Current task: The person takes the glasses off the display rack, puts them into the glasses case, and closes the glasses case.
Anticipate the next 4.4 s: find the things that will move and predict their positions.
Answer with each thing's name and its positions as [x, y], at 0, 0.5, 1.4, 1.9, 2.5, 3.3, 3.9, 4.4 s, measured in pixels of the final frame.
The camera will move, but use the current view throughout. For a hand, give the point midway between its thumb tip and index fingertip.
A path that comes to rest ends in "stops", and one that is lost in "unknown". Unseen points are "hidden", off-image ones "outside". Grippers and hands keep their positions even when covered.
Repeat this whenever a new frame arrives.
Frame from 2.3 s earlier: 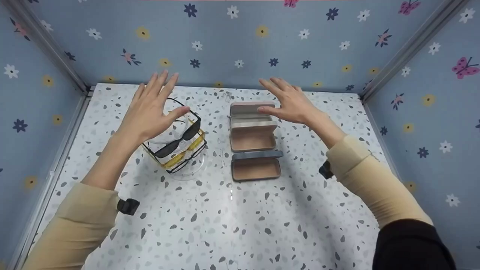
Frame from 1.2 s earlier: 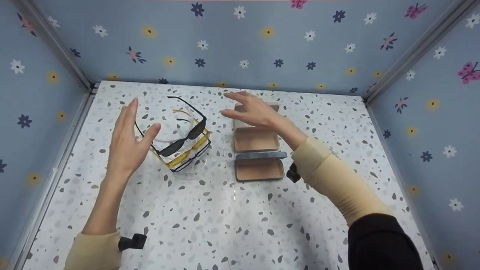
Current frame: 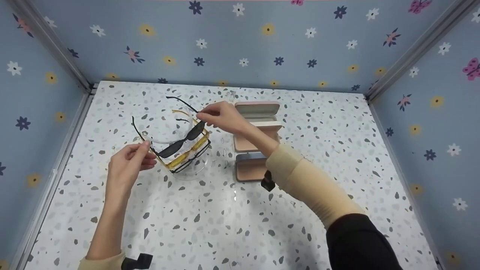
black sunglasses: [185, 140] [185, 140] [187, 136] [202, 129] [231, 122] [259, 125] [262, 133] [261, 133]
left hand: [145, 140] [153, 145] [159, 143] [171, 131] [197, 116] [227, 108] [233, 117] [234, 117]
right hand: [193, 114] [191, 116] [196, 111] [214, 104] [246, 106] [274, 115] [276, 123] [278, 121]

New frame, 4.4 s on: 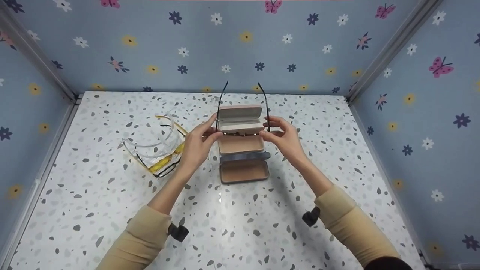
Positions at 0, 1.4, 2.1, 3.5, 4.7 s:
black sunglasses: [241, 133] [241, 133] [242, 133] [242, 134] [246, 150]
left hand: [214, 119] [218, 125] [220, 127] [218, 125] [220, 140]
right hand: [257, 122] [259, 118] [257, 121] [255, 124] [258, 140]

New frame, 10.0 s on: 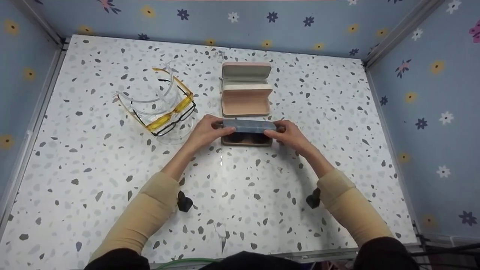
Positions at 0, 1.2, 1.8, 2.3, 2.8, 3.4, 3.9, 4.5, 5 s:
yellow-tinted glasses: [173, 113] [173, 113] [173, 113] [173, 113] [173, 113] [173, 113] [172, 113] [172, 113] [187, 116]
left hand: [224, 122] [223, 131] [221, 127] [204, 127] [158, 123] [125, 120] [137, 120] [142, 120] [161, 127]
right hand: [260, 125] [260, 134] [259, 127] [254, 108] [227, 94] [195, 85] [181, 88] [180, 88] [192, 86]

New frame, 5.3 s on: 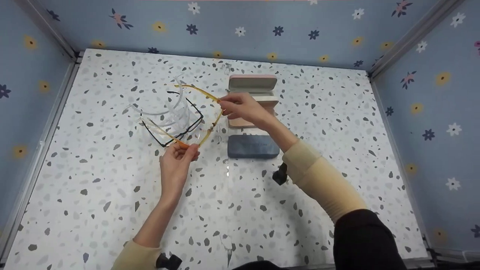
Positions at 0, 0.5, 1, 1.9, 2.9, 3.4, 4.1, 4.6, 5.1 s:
yellow-tinted glasses: [211, 130] [239, 132] [246, 129] [251, 127] stops
left hand: [189, 142] [214, 144] [218, 133] [220, 115] [228, 117] stops
right hand: [214, 100] [240, 104] [257, 106] [270, 113] stops

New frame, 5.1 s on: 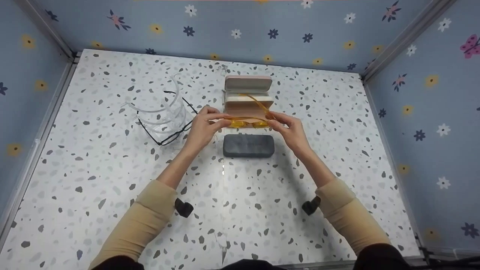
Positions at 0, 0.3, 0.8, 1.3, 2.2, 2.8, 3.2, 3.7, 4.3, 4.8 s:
left hand: [226, 116] [226, 116] [225, 113] [225, 110] [224, 107] [223, 108] [224, 108] [224, 110] [223, 103] [223, 103]
right hand: [263, 114] [262, 115] [263, 112] [264, 113] [262, 108] [260, 110] [260, 111] [261, 111] [264, 101] [263, 97]

